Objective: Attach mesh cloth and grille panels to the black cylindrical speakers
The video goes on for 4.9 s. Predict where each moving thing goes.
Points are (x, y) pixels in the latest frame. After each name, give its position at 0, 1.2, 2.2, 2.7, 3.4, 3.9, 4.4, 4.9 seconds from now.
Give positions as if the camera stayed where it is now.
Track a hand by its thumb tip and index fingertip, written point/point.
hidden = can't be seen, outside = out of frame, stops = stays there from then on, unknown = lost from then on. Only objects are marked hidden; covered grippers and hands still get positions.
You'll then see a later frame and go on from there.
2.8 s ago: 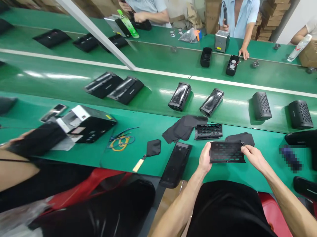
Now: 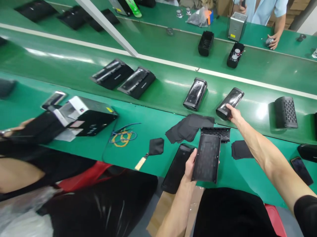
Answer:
black cylindrical speaker: (230, 103) (250, 180) (266, 173) (274, 186) (260, 171) (264, 177) (260, 175) (260, 129)
black grille panel with mesh lining: (207, 157) (230, 175) (245, 172) hidden hidden (264, 192) (261, 183) (263, 129)
left hand: (197, 147)/(216, 149) (236, 171)/(249, 153) (242, 158)/(243, 140) (245, 172)/(247, 136) (250, 177)/(244, 141) (240, 169)/(235, 144) (241, 163)/(237, 148) (220, 132)/(215, 130)
right hand: (227, 102)/(228, 107) (254, 180)/(264, 147) (266, 183)/(282, 162) (284, 190)/(291, 162) (265, 181)/(266, 152) (274, 188)/(277, 165) (275, 180)/(269, 163) (267, 139)/(264, 136)

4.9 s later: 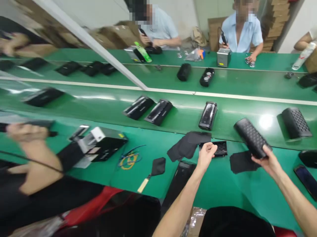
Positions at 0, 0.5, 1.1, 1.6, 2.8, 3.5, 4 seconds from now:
black cylindrical speaker: (252, 138) (265, 118) stops
black grille panel with mesh lining: (254, 138) (267, 118) stops
black perforated grille panel: (219, 149) (219, 149) (219, 149) (219, 149) (228, 168) (235, 184) (238, 184)
black mesh cloth: hidden (247, 161) (245, 160) (225, 163) (229, 168) (235, 183) (238, 183)
left hand: (215, 146)/(212, 144) (198, 140)/(196, 139) (239, 162)/(234, 152) (217, 157)/(218, 156) (216, 166)/(215, 158) (221, 177)/(222, 168) (222, 180)/(224, 169)
right hand: (261, 148)/(260, 146) (258, 138)/(264, 139) (249, 164)/(252, 167) (231, 163)/(231, 155) (239, 162)/(241, 162) (250, 179)/(249, 176) (253, 180)/(251, 177)

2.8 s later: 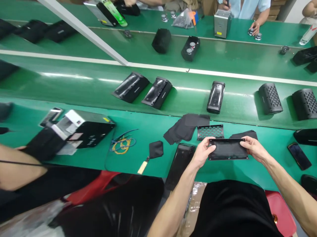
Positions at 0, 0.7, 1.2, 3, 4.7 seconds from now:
black cylindrical speaker: (216, 97) (216, 97) (216, 97) hidden (232, 165)
black perforated grille panel: (228, 149) (235, 162) (238, 163) (199, 146) (223, 143)
black mesh cloth: (228, 149) (234, 161) (236, 161) (201, 146) hidden
left hand: (217, 147)/(215, 140) (222, 157)/(221, 149) (224, 159)/(224, 149) (183, 149)/(205, 139) (231, 146)/(235, 130)
right hand: (240, 143)/(241, 142) (250, 158)/(248, 155) (253, 159)/(250, 156) unknown

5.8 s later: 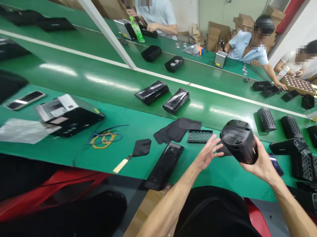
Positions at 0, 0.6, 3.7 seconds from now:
black cylindrical speaker: (239, 142) (234, 155) (241, 104)
black perforated grille panel: hidden (233, 165) (243, 104)
left hand: (217, 149)/(222, 136) (216, 159)/(216, 138) (210, 141)/(209, 149)
right hand: (239, 160)/(246, 136) (245, 171)/(250, 152) unknown

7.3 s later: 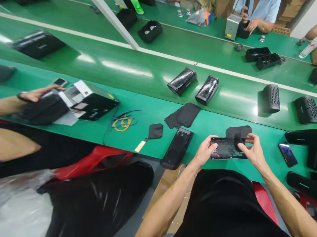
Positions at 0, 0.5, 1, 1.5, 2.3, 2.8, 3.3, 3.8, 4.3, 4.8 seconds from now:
black mesh cloth: (229, 146) (227, 148) (228, 152) stops
right hand: (239, 143)/(246, 134) (236, 148)/(244, 131) (240, 145)/(241, 140) (241, 151)/(242, 151) (241, 149)/(245, 153) (242, 148)/(247, 154) stops

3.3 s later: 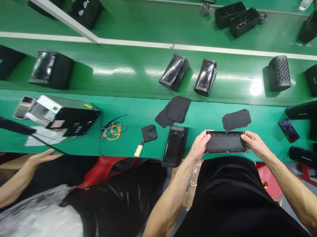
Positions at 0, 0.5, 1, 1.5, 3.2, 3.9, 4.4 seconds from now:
black cylindrical speaker: (206, 77) (206, 77) (206, 77) (206, 77) (215, 79) (248, 111) (230, 116)
black perforated grille panel: (226, 142) (226, 142) (226, 142) (225, 141) (192, 132) (213, 125) (213, 130)
black mesh cloth: (226, 143) (226, 143) (226, 143) (225, 142) (192, 132) (214, 125) hidden
left hand: (213, 135)/(214, 134) (212, 136)/(214, 132) (212, 140)/(214, 130) (211, 140)/(214, 130) (182, 121)/(201, 122) (199, 124)/(218, 117) (208, 130)/(225, 114)
right hand: (240, 134)/(246, 140) (240, 134)/(246, 141) (240, 134)/(246, 140) (240, 135)/(246, 140) (208, 74)/(211, 80) (249, 125)/(256, 97) (229, 132)/(237, 100)

